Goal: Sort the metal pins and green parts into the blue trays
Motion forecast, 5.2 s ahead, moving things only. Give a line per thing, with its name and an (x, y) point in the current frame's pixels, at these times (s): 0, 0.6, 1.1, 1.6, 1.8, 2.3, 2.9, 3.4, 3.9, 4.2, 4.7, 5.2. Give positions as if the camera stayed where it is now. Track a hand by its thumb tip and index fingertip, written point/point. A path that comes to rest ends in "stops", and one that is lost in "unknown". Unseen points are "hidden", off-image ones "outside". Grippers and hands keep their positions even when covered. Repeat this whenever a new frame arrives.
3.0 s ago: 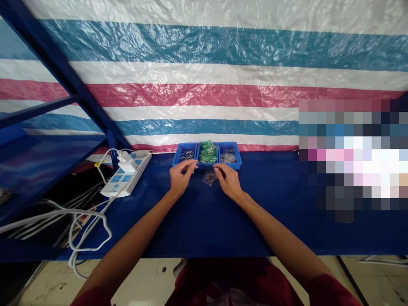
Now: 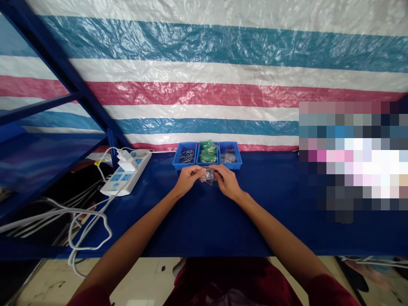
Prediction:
left hand: (206, 170)/(205, 178) (205, 171)/(207, 169) (209, 175)/(208, 176) (206, 172)/(206, 170) (206, 171)/(206, 165) (208, 172)/(207, 175) (198, 163)/(201, 168) (208, 176)/(210, 172) (209, 182)/(211, 177) (208, 181)/(210, 177) (205, 176)/(206, 177) (203, 168)/(203, 168)
right hand: (216, 173)/(207, 167) (215, 172)/(212, 174) (213, 174)/(211, 174) (218, 171)/(210, 168) (214, 173)/(208, 169) (212, 173)/(210, 172) (228, 158)/(229, 155) (218, 178)/(224, 173) (217, 179)/(220, 175) (218, 179)/(219, 178) (218, 177)/(220, 177) (213, 171)/(211, 172)

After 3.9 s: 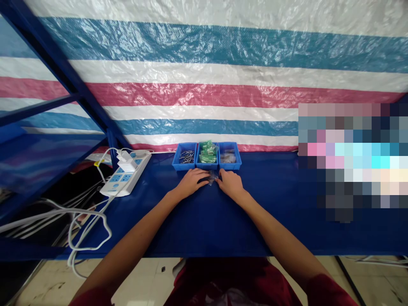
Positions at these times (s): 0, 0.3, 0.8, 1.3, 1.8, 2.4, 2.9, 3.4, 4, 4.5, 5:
small clear plastic bag: (213, 177) (213, 177) (211, 177) (208, 173) (209, 175) (209, 172) (210, 173) (210, 175) (206, 172) (208, 171) (210, 175)
left hand: (209, 182)/(211, 178) (208, 181)/(210, 178) (205, 176)/(206, 177) (203, 168)/(203, 168) (208, 174)/(207, 175) (205, 170)/(206, 164) (207, 173)/(206, 171) (208, 174)/(208, 173) (202, 167)/(207, 168) (206, 171)/(205, 163) (209, 174)/(209, 173)
right hand: (217, 179)/(220, 175) (218, 179)/(219, 178) (218, 177)/(220, 178) (212, 172)/(211, 172) (212, 173)/(211, 177) (214, 172)/(210, 171) (217, 172)/(208, 167) (212, 173)/(210, 173) (213, 174)/(208, 172) (218, 170)/(211, 161) (213, 172)/(211, 174)

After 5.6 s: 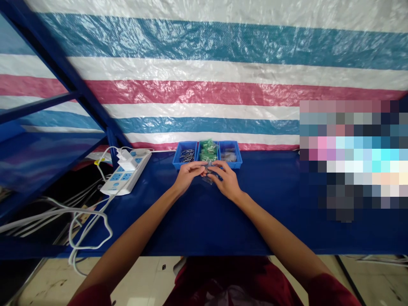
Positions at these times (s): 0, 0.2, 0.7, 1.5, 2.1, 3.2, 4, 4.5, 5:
small clear plastic bag: (208, 170) (209, 173) (209, 175) (208, 174) (209, 178) stops
left hand: (205, 169)/(207, 164) (206, 169)/(208, 163) (208, 172)/(208, 175) (204, 167)/(206, 165) (207, 173)/(208, 172) (203, 168)/(206, 165) (204, 171)/(204, 173) (203, 168)/(202, 173) (199, 164)/(202, 165)
right hand: (210, 174)/(207, 170) (214, 171)/(209, 170) (211, 173)/(209, 174) (211, 173)/(212, 178) (223, 170)/(222, 172) (216, 173)/(214, 175) (212, 173)/(210, 175) (212, 172)/(211, 172) (215, 169)/(213, 172)

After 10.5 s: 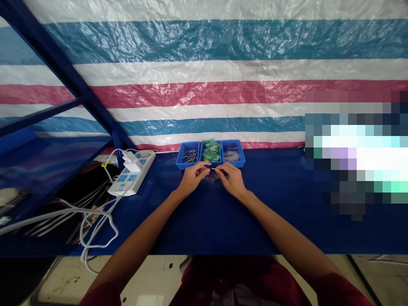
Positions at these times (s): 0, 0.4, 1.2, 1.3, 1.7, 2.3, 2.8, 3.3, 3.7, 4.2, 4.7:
thin metal pin: (213, 168) (212, 168) (212, 167) (212, 167) (212, 169) (213, 167) (212, 168) (213, 169) (194, 156) hidden hidden
left hand: (209, 170)/(211, 166) (208, 168)/(208, 173) (207, 167)/(208, 170) (207, 167)/(207, 170) (208, 168)/(208, 172) (210, 169)/(207, 168) (208, 167)/(208, 167) (209, 170)/(210, 166) (193, 156)/(194, 156) (214, 184)/(215, 176) (215, 180)/(215, 174)

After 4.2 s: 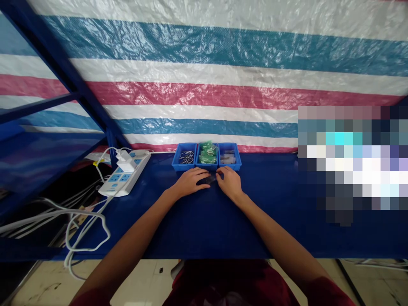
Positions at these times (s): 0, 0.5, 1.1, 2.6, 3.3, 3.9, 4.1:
left hand: (209, 186)/(211, 178) (211, 182)/(210, 177) (202, 171)/(205, 170) (208, 174)/(206, 175) (208, 175)/(207, 171) (206, 172)/(206, 171) (203, 170)/(206, 171)
right hand: (218, 174)/(215, 174) (217, 173)/(215, 175) (215, 170)/(213, 165) (211, 174)/(209, 177) (213, 172)/(210, 173) (214, 172)/(211, 174) (213, 173)/(209, 169)

